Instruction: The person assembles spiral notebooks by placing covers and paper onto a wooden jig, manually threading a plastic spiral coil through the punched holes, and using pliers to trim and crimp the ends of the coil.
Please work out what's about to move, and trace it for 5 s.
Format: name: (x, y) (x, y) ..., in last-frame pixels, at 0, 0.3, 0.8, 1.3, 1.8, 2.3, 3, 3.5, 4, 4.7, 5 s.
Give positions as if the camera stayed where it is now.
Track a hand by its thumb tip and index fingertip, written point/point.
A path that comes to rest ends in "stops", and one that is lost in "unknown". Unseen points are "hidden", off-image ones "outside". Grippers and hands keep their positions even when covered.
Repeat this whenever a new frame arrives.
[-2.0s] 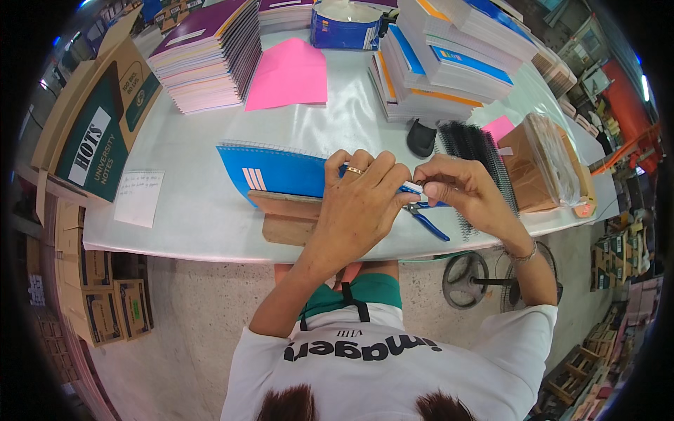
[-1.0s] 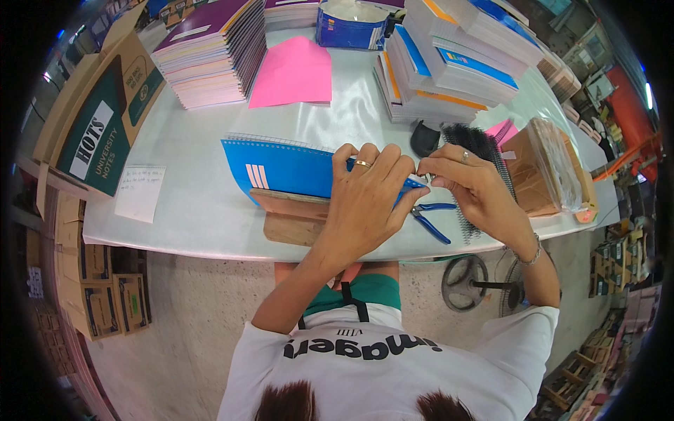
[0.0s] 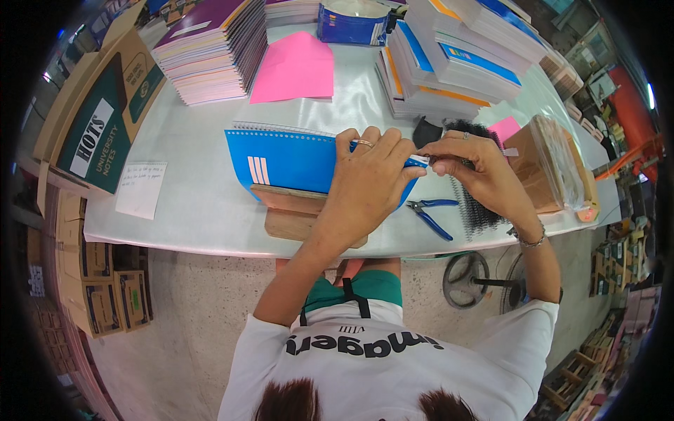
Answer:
blue-covered notebook: (318, 163) (318, 166) (317, 167) (317, 168) (319, 169) (318, 171) (321, 172) stops
black spiral coil: (461, 164) (462, 167) (460, 178) (461, 183) (460, 185) (458, 181) (458, 187) (463, 190) (464, 189) (438, 188) (439, 187)
left hand: (420, 170)/(408, 155) (416, 173)/(407, 159) (416, 179)/(410, 166) (420, 182)/(412, 168) (426, 190)/(418, 169) (423, 190)/(417, 171) (424, 195)/(416, 178) stops
right hand: (437, 168)/(425, 152) (438, 170)/(431, 154) (438, 179)/(432, 166) (440, 181)/(433, 169) (443, 186)/(435, 166) (446, 183)/(435, 166) (441, 191)/(432, 176) (440, 195)/(434, 180) (440, 194)/(434, 181) (449, 197)/(431, 175) (445, 196)/(432, 176)

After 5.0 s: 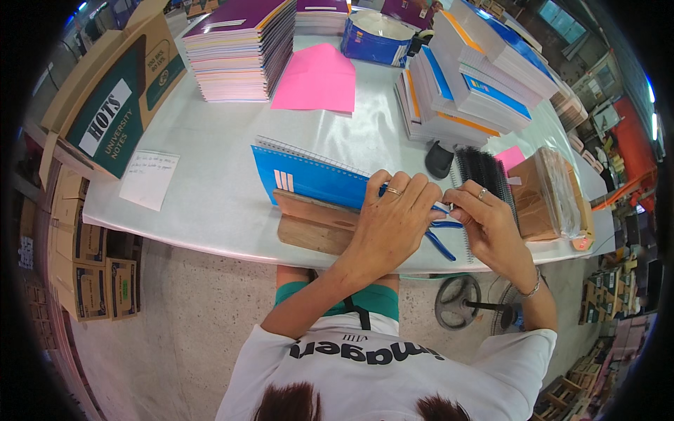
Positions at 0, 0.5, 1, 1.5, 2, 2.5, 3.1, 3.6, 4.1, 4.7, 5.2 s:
blue-covered notebook: (344, 188) (341, 183) (343, 184) (343, 175) (343, 174) (339, 217) (332, 237) (338, 216) (336, 187) stops
black spiral coil: (453, 208) (470, 211) (472, 212) (468, 195) (464, 188) (435, 259) (434, 285) (427, 264) (469, 221) (460, 216) (462, 212)
left hand: (437, 214)/(432, 199) (436, 214)/(431, 198) (437, 216)/(431, 198) (443, 204)/(430, 181) (443, 194)/(426, 174) (406, 266)/(411, 252) (388, 279)/(389, 285) (400, 260)/(410, 257) (425, 224)/(423, 210) (434, 215)/(425, 205) (425, 213)/(419, 205)
right hand: (457, 218)/(448, 198) (453, 220)/(449, 201) (454, 211)/(450, 197) (451, 197)/(447, 184) (447, 185)/(441, 180) (439, 268)/(434, 252) (420, 293)/(419, 278) (445, 272)/(434, 257) (450, 228)/(446, 211) (457, 209)/(454, 198) (441, 219)/(438, 204)

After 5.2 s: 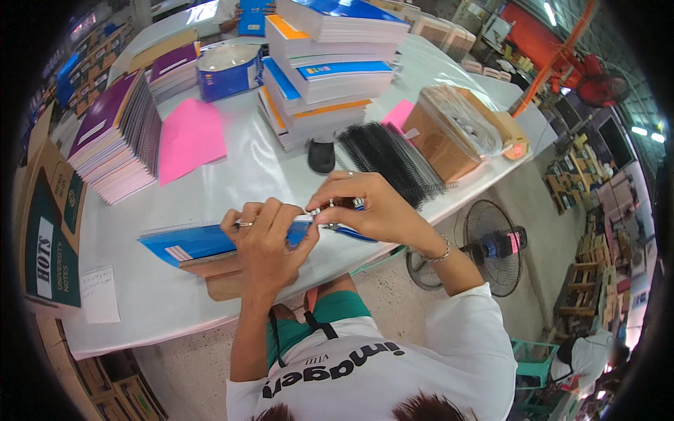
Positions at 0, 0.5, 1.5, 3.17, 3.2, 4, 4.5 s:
blue-covered notebook: (219, 240) (225, 251) (242, 258) (234, 239) (235, 240) (242, 228) (243, 259)
wooden jig: (223, 274) (223, 274) (223, 274) (223, 274) (223, 274) (233, 279) (230, 291)
black spiral coil: (342, 204) (368, 240) (356, 251) (309, 274) (311, 274) (314, 271) (336, 308)
left hand: (310, 222)/(299, 218) (311, 255)/(308, 241) (323, 279)/(315, 280) (153, 254)/(163, 231) (153, 255)/(164, 233) (173, 242)/(161, 229) (193, 265)/(208, 243)
right hand: (324, 221)/(314, 209) (339, 255)/(329, 237) (324, 256)/(318, 247) (303, 244)/(319, 204) (302, 242)/(321, 205) (304, 230)/(323, 193) (321, 292)/(289, 273)

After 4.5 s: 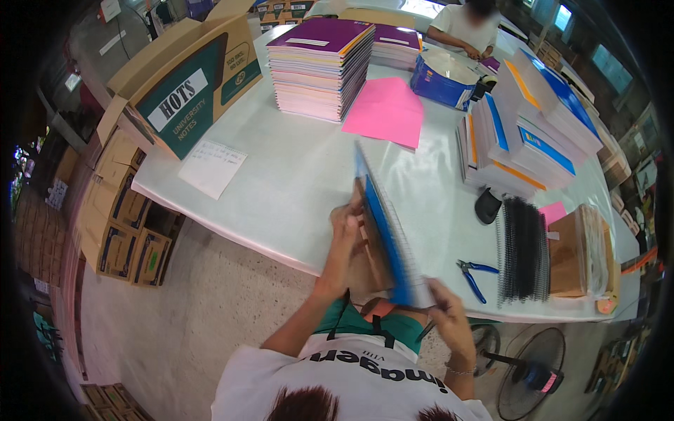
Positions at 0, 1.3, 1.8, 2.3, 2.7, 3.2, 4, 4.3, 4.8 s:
blue-covered notebook: (390, 240) (370, 194) (361, 189) (361, 215) (361, 221) (353, 196) (360, 189) stops
wooden jig: (369, 258) (362, 234) stops
black spiral coil: (427, 328) (497, 243) (490, 218) (481, 237) (463, 250) (486, 213) (489, 198) (486, 205) (479, 205)
left hand: (349, 215)/(362, 205) (412, 211)/(430, 168) (449, 201)/(432, 178) (422, 242)/(425, 234) (415, 250)/(420, 249) (442, 223)/(439, 210) (449, 213)/(441, 195) stops
right hand: (425, 309)/(416, 277) (479, 215)/(474, 189) (473, 200)/(465, 194) (464, 244)/(456, 230) (458, 255)/(448, 244) (466, 220)/(456, 209) (467, 204)/(456, 193) (464, 207)/(455, 196) (467, 213)/(455, 201)

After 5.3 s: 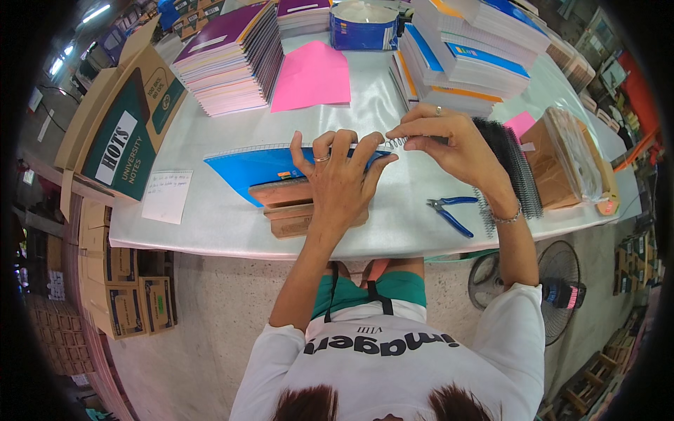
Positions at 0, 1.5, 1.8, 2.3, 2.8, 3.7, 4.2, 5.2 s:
blue-covered notebook: (289, 164) (292, 163) (290, 164) (292, 165) (276, 173) (280, 166) (279, 165) (263, 167)
black spiral coil: (427, 141) (387, 138) (386, 140) (430, 134) (430, 134) (400, 145) (354, 140) (440, 130)
black rubber pad: (442, 135) (442, 135) (442, 135) (442, 135) (422, 93) (381, 125) (355, 124) (334, 124)
left hand: (388, 160)/(376, 140) (379, 148)/(375, 120) (369, 148)/(367, 111) (375, 153)/(370, 121) (382, 157)/(342, 140) (375, 152)/(338, 143) (365, 150)/(340, 133) (354, 152)/(315, 105)
right hand: (409, 147)/(393, 134) (384, 138)/(389, 129) (379, 142)/(388, 136) (424, 124)/(436, 120) (430, 96)/(416, 82) (375, 110)/(379, 113) (372, 137)/(371, 122) (330, 99)/(346, 116)

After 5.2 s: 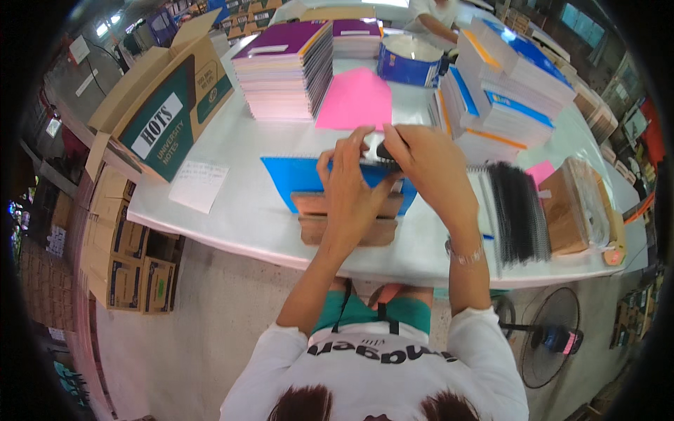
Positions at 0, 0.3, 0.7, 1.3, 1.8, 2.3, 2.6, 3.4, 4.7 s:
blue-covered notebook: (314, 177) (316, 173) (312, 176) (340, 175) (336, 177) (343, 181) (342, 180) (320, 180) (334, 190)
black spiral coil: (472, 169) (466, 176) (464, 164) (454, 171) (447, 168) (440, 172) (424, 172) (403, 165) (388, 174)
black rubber pad: (385, 151) (379, 148) (373, 144) (362, 147) (355, 145) (340, 155) (329, 151) (303, 147) (274, 158)
left hand: (395, 179)/(370, 131) (392, 170)/(370, 120) (382, 167)/(354, 119) (372, 178)/(338, 130) (362, 169)/(325, 125) (331, 171)/(299, 158) (325, 170)/(288, 157) (316, 167)/(286, 155) (278, 174)/(264, 151)
right hand: (385, 128)/(394, 146) (383, 134)/(394, 149) (375, 136)/(384, 134) (364, 143)/(370, 131) (346, 131)/(358, 136) (330, 138)/(350, 147) (329, 135)/(322, 113) (295, 134)/(304, 129) (269, 148)/(279, 143)

